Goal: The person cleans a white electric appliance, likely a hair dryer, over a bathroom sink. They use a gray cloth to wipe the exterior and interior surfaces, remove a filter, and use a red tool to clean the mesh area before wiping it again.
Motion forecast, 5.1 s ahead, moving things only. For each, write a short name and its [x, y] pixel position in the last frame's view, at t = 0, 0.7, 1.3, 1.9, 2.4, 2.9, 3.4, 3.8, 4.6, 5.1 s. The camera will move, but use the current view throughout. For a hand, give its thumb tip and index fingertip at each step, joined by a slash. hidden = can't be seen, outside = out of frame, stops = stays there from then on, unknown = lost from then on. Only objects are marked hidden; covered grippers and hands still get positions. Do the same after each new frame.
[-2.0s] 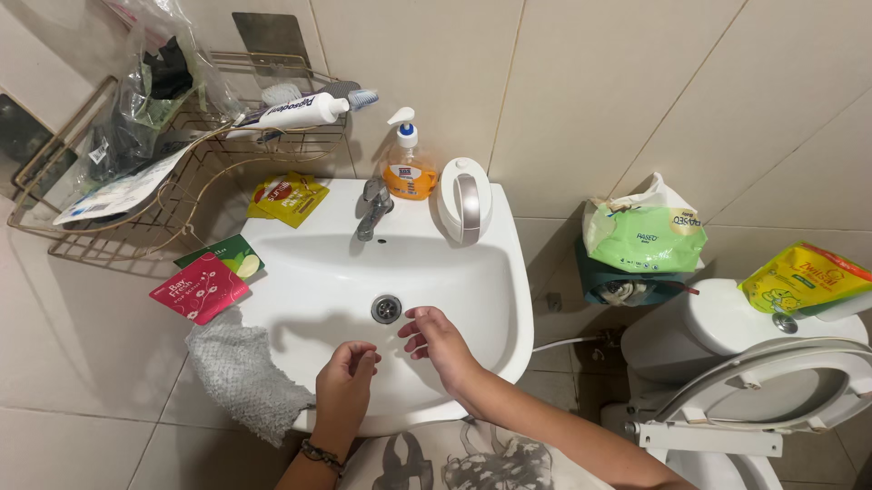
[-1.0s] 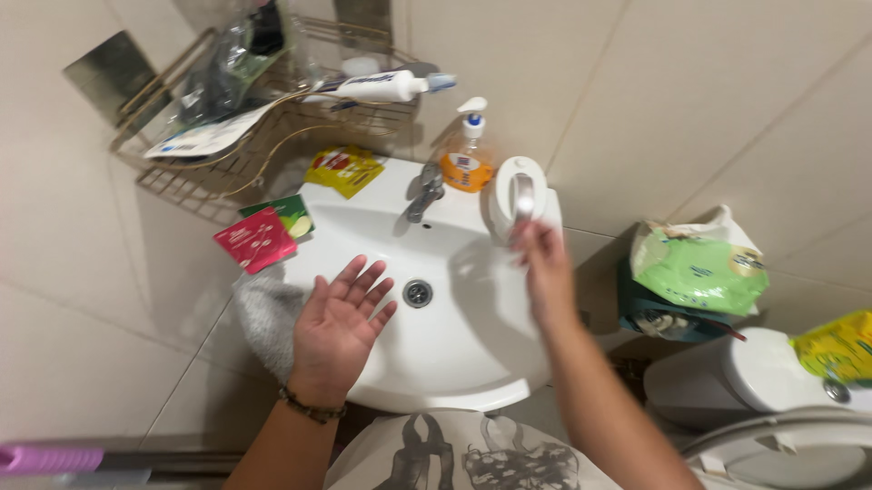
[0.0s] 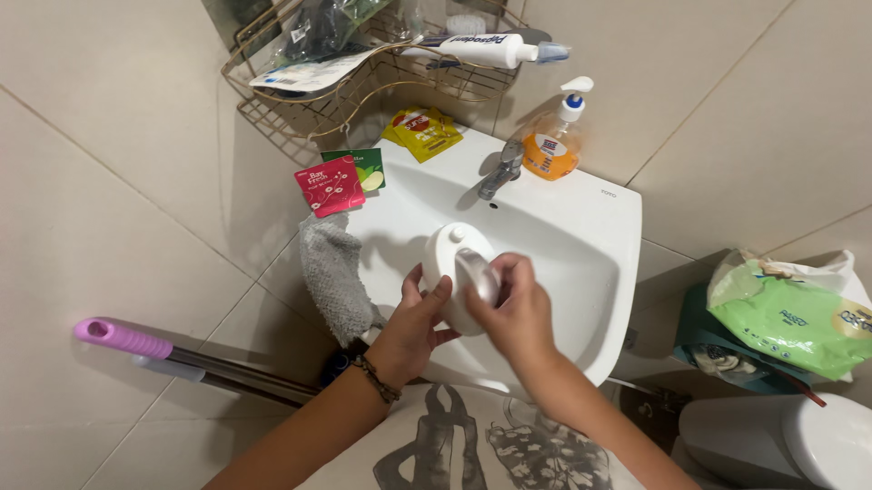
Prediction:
white oval appliance with silver handle: [459, 276] [436, 282] [438, 275] [485, 264] [512, 277] [494, 286] [499, 316] [504, 305] [512, 291] [524, 294]
gray cloth: [335, 279] [335, 279] [334, 268] [569, 285] [561, 266] [533, 257] [518, 225] [530, 254] [560, 309] [571, 264]
left hand: [443, 279]/[425, 268] [418, 288]/[423, 264] [409, 280]/[425, 256] [466, 259]/[477, 249] [502, 275]/[505, 256] [490, 283]/[489, 261] [497, 298]/[502, 275] [499, 297]/[503, 275] [508, 296]/[498, 255] [521, 306]/[509, 252]
right hand: [465, 289]/[494, 267] [508, 260]/[513, 251] [406, 278]/[405, 269] [586, 279]/[595, 264] [553, 310]/[545, 283] [548, 289]/[531, 267] [535, 277]/[518, 274] [549, 249]/[538, 246] [561, 277]/[555, 270] [574, 265]/[569, 246]

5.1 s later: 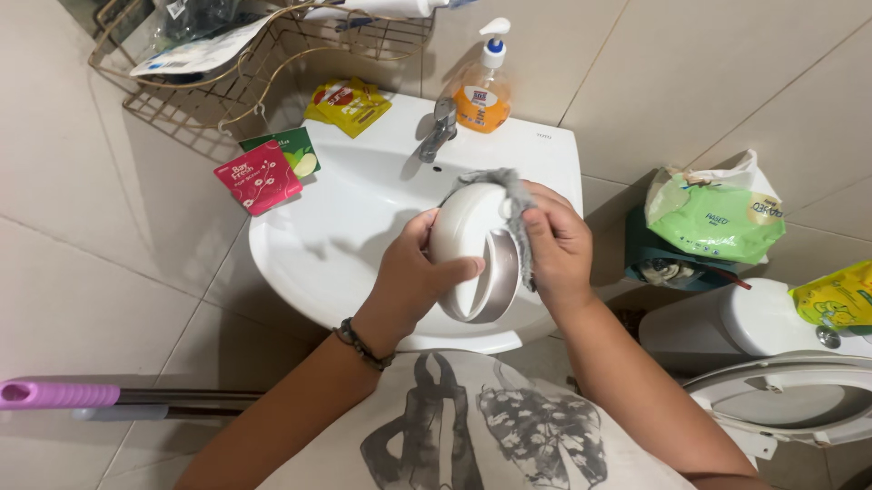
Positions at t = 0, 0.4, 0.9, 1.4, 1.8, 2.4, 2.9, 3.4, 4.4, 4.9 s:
white oval appliance with silver handle: [477, 253] [470, 246] [477, 238] [482, 228] [481, 228] [443, 166] [449, 201] [459, 201] [485, 221] [497, 224]
gray cloth: [515, 211] [538, 262] [543, 230] [540, 234] [532, 218] [458, 270] [564, 138] [518, 154] stops
clear plastic lint container: hidden hidden hidden hidden hidden [478, 185] hidden hidden [462, 247] [490, 236]
left hand: [476, 265]/[455, 215] [457, 248]/[458, 223] [441, 216]/[480, 225] [446, 202]/[484, 207] [461, 209]/[472, 206] [427, 187]/[423, 167] [394, 205]/[401, 183] [455, 233]/[454, 196] [498, 282]/[433, 210] [467, 258]/[460, 232]
right hand: [520, 213]/[511, 196] [539, 219]/[540, 213] [559, 203]/[543, 188] [538, 169]/[509, 168] [536, 158]/[503, 166] [503, 208]/[467, 208] [599, 85]/[601, 82] [485, 198]/[452, 204] [510, 210]/[482, 201] [500, 223]/[477, 224]

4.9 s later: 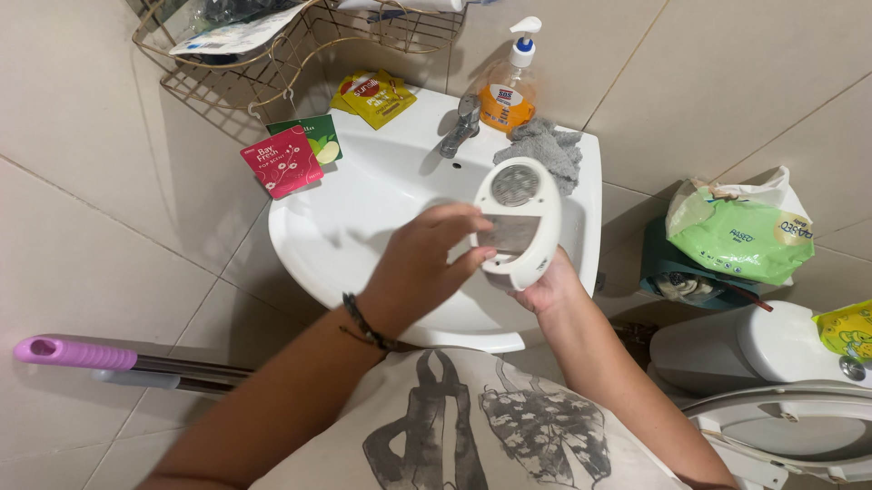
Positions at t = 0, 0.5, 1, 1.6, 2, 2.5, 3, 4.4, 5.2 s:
white oval appliance with silver handle: [518, 223] [511, 238] [498, 250] [460, 203] [467, 201] [459, 206] [455, 216] [440, 221] [433, 213]
clear plastic lint container: [510, 234] [505, 252] [501, 270] [477, 198] [492, 198] [481, 199] [480, 214] [476, 224] [477, 221]
left hand: [488, 254]/[482, 227] [489, 273]/[492, 248] [452, 192]/[446, 182] [404, 188]/[436, 188] [414, 190]/[425, 189] [408, 190]/[430, 189] [414, 192]/[409, 200] [420, 192]/[402, 208] [423, 187]/[392, 196]
right hand: [521, 222]/[497, 221] [518, 238]/[496, 236] [496, 229]/[479, 235] [520, 182]/[523, 171] [485, 208]/[507, 194] [482, 201]/[496, 199] [491, 216]/[499, 215] [489, 225]/[491, 227] [469, 234]/[487, 215]

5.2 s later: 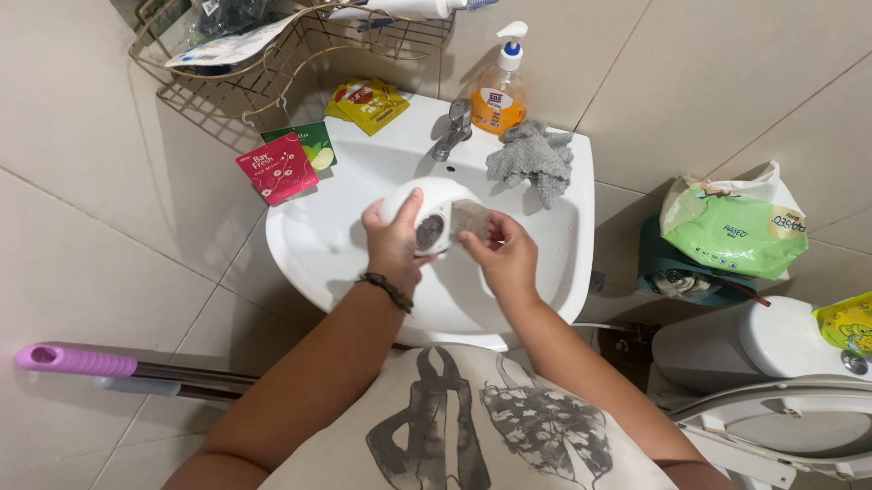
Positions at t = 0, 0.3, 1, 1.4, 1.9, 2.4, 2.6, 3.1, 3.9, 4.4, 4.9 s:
white oval appliance with silver handle: [428, 215] [411, 210] [445, 199] [408, 176] [386, 190] [383, 206] [384, 206] [411, 204] [397, 196] [405, 194] [410, 184]
clear plastic lint container: [471, 222] [470, 228] [457, 252] [458, 234] [453, 258] [452, 254] [444, 251] stops
left hand: [417, 190]/[387, 200] [384, 184]/[363, 199] [452, 242]/[406, 191] [391, 189]/[360, 166] [325, 178]/[380, 172] [328, 197]/[377, 189] [333, 194]/[381, 189] [367, 192]/[399, 189] [348, 192]/[397, 186] [355, 183]/[411, 177] [359, 189]/[403, 180]
right hand: [464, 235]/[482, 216] [481, 232]/[479, 226] [470, 237]/[464, 246] [470, 236]/[461, 244] [458, 258]/[465, 246] [457, 265]/[471, 264] [460, 210]/[468, 200] [432, 222]/[424, 206] [472, 213]/[477, 213] [448, 246]/[455, 249] [434, 228]/[428, 215]

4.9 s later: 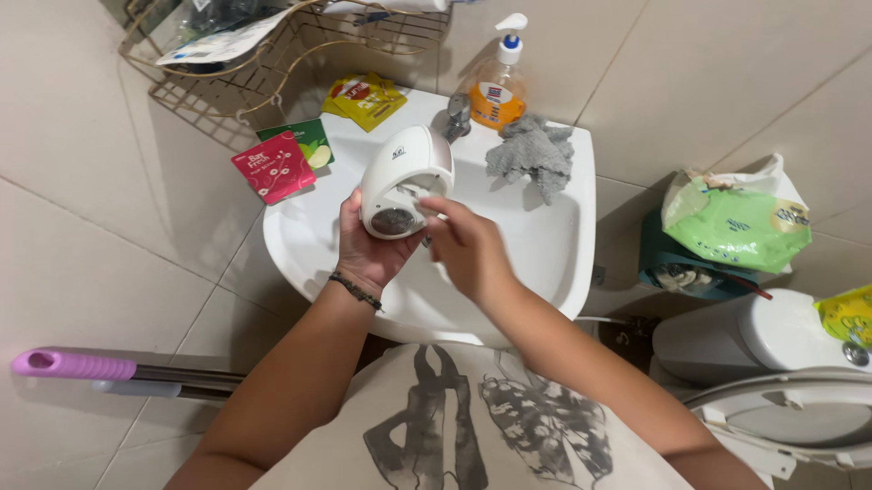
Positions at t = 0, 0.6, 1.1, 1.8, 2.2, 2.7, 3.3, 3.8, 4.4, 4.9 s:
white oval appliance with silver handle: [406, 182] [418, 189] [395, 199] [395, 198] [389, 194] [412, 199] [419, 208] [421, 212] [421, 187] [424, 182]
gray cloth: [531, 154] [531, 154] [531, 154] [514, 147] [561, 145] [546, 215] [459, 194] [452, 222] [452, 262] [444, 258]
left hand: [355, 188]/[400, 178] [392, 201]/[398, 186] [348, 202]/[388, 197] [351, 195]/[401, 193] [347, 191]/[399, 188] [359, 195]/[402, 191] [368, 194]/[406, 194] [385, 191]/[407, 198] [374, 180]/[413, 175] [373, 189]/[403, 174]
right hand: [431, 227]/[425, 213] [435, 195]/[439, 201] [447, 208]/[454, 212] [520, 181]/[528, 147] [619, 91]/[594, 88] [592, 139]/[573, 132] [487, 207]/[458, 177] [454, 222]/[455, 215] [440, 192]/[416, 173] [449, 209]/[433, 181]

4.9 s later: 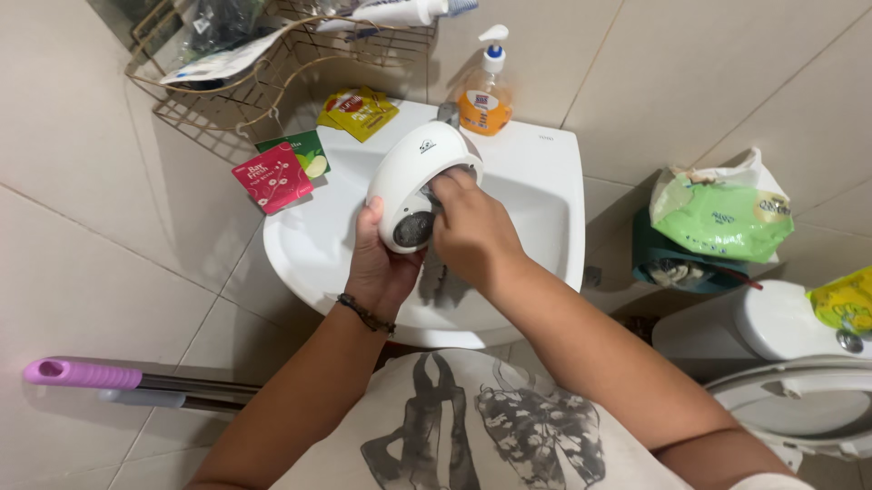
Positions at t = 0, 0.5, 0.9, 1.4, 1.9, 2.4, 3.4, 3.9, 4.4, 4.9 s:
white oval appliance with silver handle: [420, 186] [411, 184] [398, 194] [378, 183] [404, 179] [432, 209] [419, 202] [422, 187] [428, 189] [415, 175]
gray cloth: [439, 259] [437, 259] [451, 224] [513, 223] [470, 226] [481, 233] [444, 208] [470, 248] [480, 247] [447, 176]
left hand: [371, 195]/[400, 180] [373, 199]/[384, 183] [353, 201]/[386, 190] [319, 197]/[379, 172] [349, 202]/[400, 181] [381, 209]/[435, 208] [424, 250]/[396, 194] [429, 218]/[401, 162] [433, 225]/[405, 166] [419, 212]/[395, 155]
right hand: [444, 212]/[428, 186] [439, 206]/[420, 187] [477, 191]/[463, 171] [516, 181]/[526, 177] [487, 164]/[482, 159] [458, 184]/[475, 167] [455, 233]/[444, 225] [464, 208]/[437, 193] [472, 201]/[448, 196] [468, 197]/[443, 175]

